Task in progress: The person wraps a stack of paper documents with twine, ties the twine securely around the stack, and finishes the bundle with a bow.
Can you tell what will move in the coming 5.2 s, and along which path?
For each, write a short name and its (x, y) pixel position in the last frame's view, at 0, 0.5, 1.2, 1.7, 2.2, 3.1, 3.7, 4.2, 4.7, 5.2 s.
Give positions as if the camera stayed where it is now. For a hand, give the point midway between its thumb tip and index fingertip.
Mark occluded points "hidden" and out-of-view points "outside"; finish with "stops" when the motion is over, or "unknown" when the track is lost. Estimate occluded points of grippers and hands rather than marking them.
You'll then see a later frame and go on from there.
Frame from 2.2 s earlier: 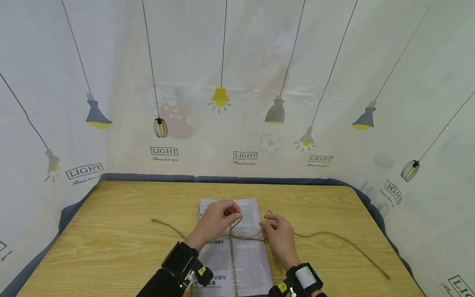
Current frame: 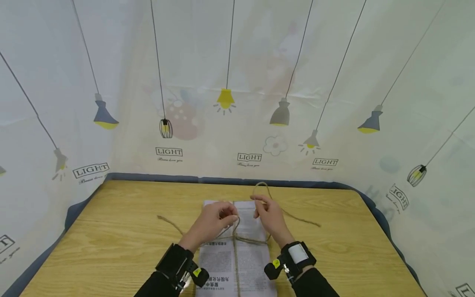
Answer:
left hand: (238, 214) (237, 214) (237, 212) (236, 211) (235, 208) (220, 225) (210, 223) (208, 239) (214, 257) (241, 267)
right hand: (253, 196) (235, 226) (234, 225) (240, 215) (237, 214) (243, 217) (245, 217) (246, 215) (243, 214) (240, 215)

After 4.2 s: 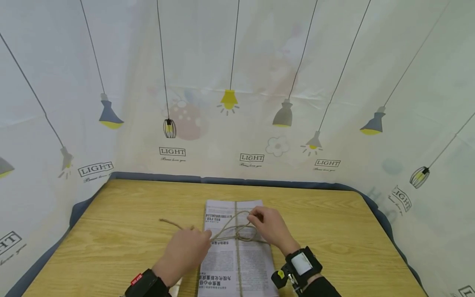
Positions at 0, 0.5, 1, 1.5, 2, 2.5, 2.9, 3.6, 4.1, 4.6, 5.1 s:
left hand: (210, 238) (217, 256) (243, 267) (260, 258) (239, 222) (237, 212) (234, 210) (232, 210) (232, 212) (228, 213) (225, 213)
right hand: (248, 215) (246, 214) (242, 215) (241, 215) (242, 215) (240, 225) (240, 243) (255, 239) (256, 228) (252, 228) (260, 235)

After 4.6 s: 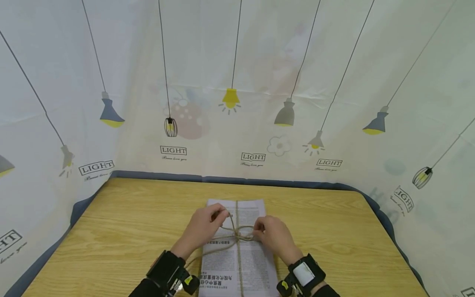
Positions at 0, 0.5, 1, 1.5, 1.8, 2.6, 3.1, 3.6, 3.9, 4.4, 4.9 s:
right hand: (254, 228) (262, 235) (269, 232) (260, 232) (251, 239) (255, 246) (251, 229) (243, 224) (243, 227) (245, 230) (247, 227)

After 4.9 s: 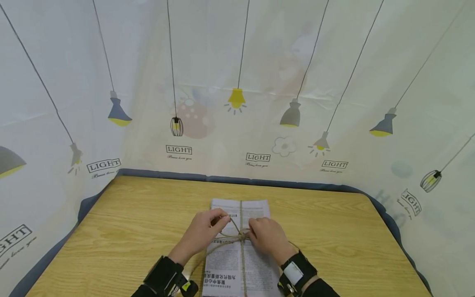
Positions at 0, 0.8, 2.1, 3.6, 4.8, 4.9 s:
left hand: (232, 216) (239, 236) (243, 222) (243, 223) (235, 222) (233, 222)
right hand: (251, 227) (250, 225) (250, 224) (236, 235) (265, 228) (266, 227)

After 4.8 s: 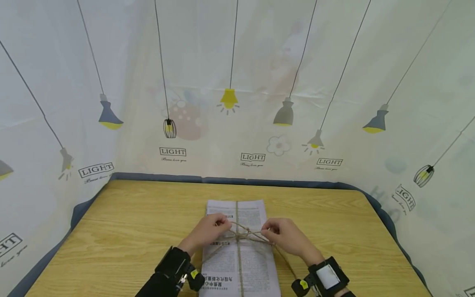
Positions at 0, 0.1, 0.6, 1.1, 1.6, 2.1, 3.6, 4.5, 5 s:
left hand: (230, 223) (228, 223) (211, 225) (203, 225) (192, 228) (185, 234) (182, 231) (193, 208) (192, 216)
right hand: (261, 228) (262, 228) (263, 226) (263, 226) (264, 227) (263, 230) (268, 237) (272, 224) (277, 224)

